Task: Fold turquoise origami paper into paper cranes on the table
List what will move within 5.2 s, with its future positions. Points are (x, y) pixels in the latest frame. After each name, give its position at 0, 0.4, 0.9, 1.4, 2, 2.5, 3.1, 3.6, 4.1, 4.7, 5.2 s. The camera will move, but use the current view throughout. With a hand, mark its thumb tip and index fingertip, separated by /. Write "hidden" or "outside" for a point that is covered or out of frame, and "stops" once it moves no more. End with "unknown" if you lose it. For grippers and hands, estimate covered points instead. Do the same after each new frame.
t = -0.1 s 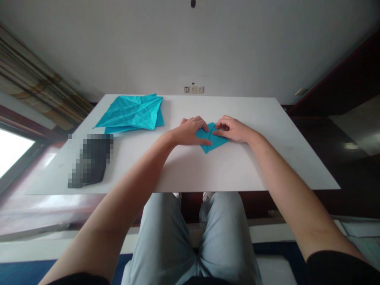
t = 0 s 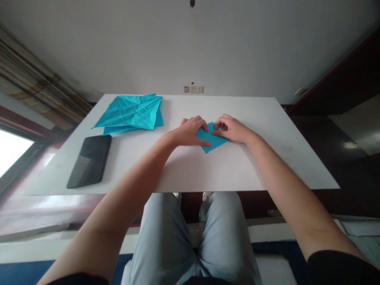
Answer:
small folded turquoise origami paper: (212, 138) (211, 135) (210, 132) (215, 109) (210, 126) (211, 124) (207, 127) (210, 131) stops
left hand: (209, 146)/(206, 132) (208, 141)/(206, 129) (204, 138)/(203, 119) (202, 117)/(203, 115) (197, 130)/(203, 129) (205, 132)/(205, 129) (206, 134)/(202, 118) (205, 125)/(207, 115) (208, 136)/(208, 129) (209, 138)/(205, 123) (205, 131)/(203, 124)
right hand: (210, 134)/(216, 130) (213, 130)/(216, 124) (210, 131)/(218, 122) (218, 112)/(222, 110) (217, 134)/(214, 129) (215, 127)/(218, 127) (215, 125)/(213, 125) (211, 131)/(210, 127) (211, 130)/(211, 125) (212, 129)/(216, 123) (211, 131)/(216, 123)

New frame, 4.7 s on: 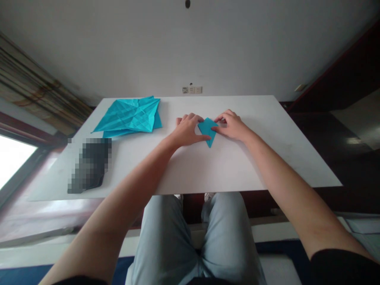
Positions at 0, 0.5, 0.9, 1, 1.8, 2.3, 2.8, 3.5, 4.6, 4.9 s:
small folded turquoise origami paper: (208, 131) (209, 134) (209, 138) (209, 139) (211, 142) (212, 138) (211, 138) (212, 139) (213, 134) (213, 129)
left hand: (208, 139)/(204, 124) (204, 132)/(202, 125) (201, 131)/(206, 129) (201, 131)/(206, 131) (209, 137)/(204, 133) (210, 143)/(206, 135) (210, 142)/(206, 131) (204, 145)/(202, 137) (202, 131)/(202, 126) (200, 127)/(204, 114)
right hand: (211, 129)/(214, 123) (210, 131)/(214, 123) (211, 132)/(214, 131) (212, 134)/(214, 133) (211, 131)/(213, 127) (213, 120)/(218, 123) (210, 129)/(212, 131) (219, 147)/(222, 139) (215, 143)/(213, 131) (213, 124)/(212, 124)

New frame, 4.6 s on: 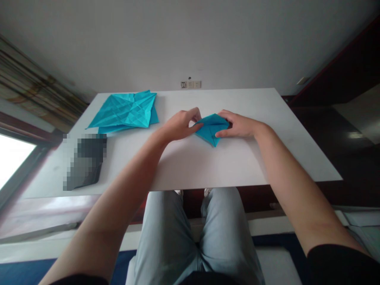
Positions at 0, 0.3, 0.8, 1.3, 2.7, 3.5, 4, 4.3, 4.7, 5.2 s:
small folded turquoise origami paper: (211, 129) (211, 124) (210, 122) (207, 124) (208, 128) (207, 130) (209, 129) (210, 128) (211, 126) (212, 117)
left hand: (201, 126)/(201, 121) (198, 122)/(202, 109) (205, 132)/(209, 113) (206, 133)/(210, 110) (206, 140)/(206, 124) (204, 139)/(207, 125) (206, 141)/(200, 123) (207, 142)/(200, 129) (205, 142)/(204, 119) (204, 130)/(203, 121)
right hand: (214, 139)/(212, 126) (212, 119)/(211, 119) (215, 109)/(217, 118) (212, 126)/(211, 113) (219, 116)/(221, 113) (212, 129)/(215, 109) (211, 125)/(217, 110) (214, 113)/(221, 108) (223, 97)/(227, 104) (231, 87)/(234, 98)

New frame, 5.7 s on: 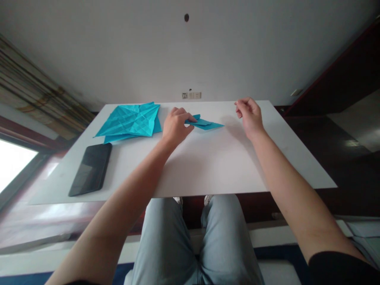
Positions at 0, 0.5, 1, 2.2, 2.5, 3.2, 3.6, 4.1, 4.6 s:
small folded turquoise origami paper: (204, 123) (206, 132) (204, 133) (208, 138) (208, 139) (210, 142) stops
left hand: (191, 125)/(195, 122) (199, 139)/(204, 134) (202, 138)/(203, 128) (204, 139)/(201, 132) (203, 139)/(203, 135) (206, 143)/(205, 142) (207, 143)/(204, 140) (205, 137)/(201, 132) (208, 133)/(201, 140)
right hand: (232, 100)/(234, 106) (210, 133)/(208, 133) (210, 135)/(206, 131) (210, 139)/(212, 131) (210, 139)/(215, 134) (209, 143)/(212, 139) (212, 138)/(213, 132) (213, 130)/(218, 129) (211, 137)/(220, 141)

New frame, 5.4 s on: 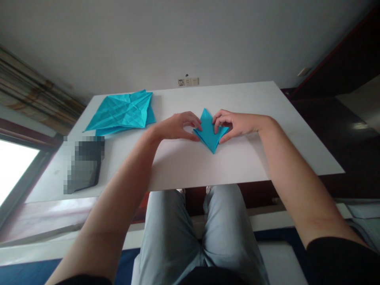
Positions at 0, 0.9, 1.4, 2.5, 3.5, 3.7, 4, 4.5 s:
small folded turquoise origami paper: (210, 133) (209, 131) (211, 123) (202, 123) (200, 123) (201, 122) (200, 123) (204, 125)
left hand: (201, 141)/(201, 132) (200, 127)/(201, 124) (201, 123)/(200, 116) (198, 119)/(195, 120) (206, 121)/(195, 114) (202, 125)/(195, 113) (202, 129)/(196, 114) (200, 130)/(201, 116)
right hand: (219, 145)/(216, 135) (215, 130)/(219, 122) (213, 119)/(215, 118) (211, 128)/(212, 124) (205, 135)/(208, 125) (214, 129)/(208, 106) (216, 119)/(213, 98) (212, 117)/(210, 110)

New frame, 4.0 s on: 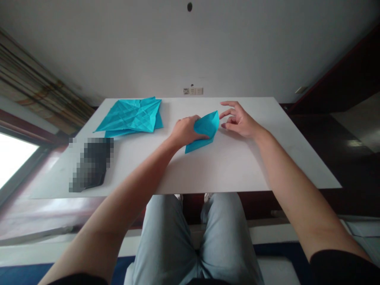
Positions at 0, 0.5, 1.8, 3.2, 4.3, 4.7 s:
left hand: (206, 137)/(201, 122) (205, 137)/(206, 125) (196, 135)/(203, 128) (211, 141)/(212, 132) (210, 136)/(209, 134) (209, 136)/(205, 126)
right hand: (220, 128)/(218, 109) (217, 127)/(215, 120) (219, 133)/(223, 126) (219, 130)/(217, 116) (213, 135)/(213, 134) (214, 135)/(211, 128)

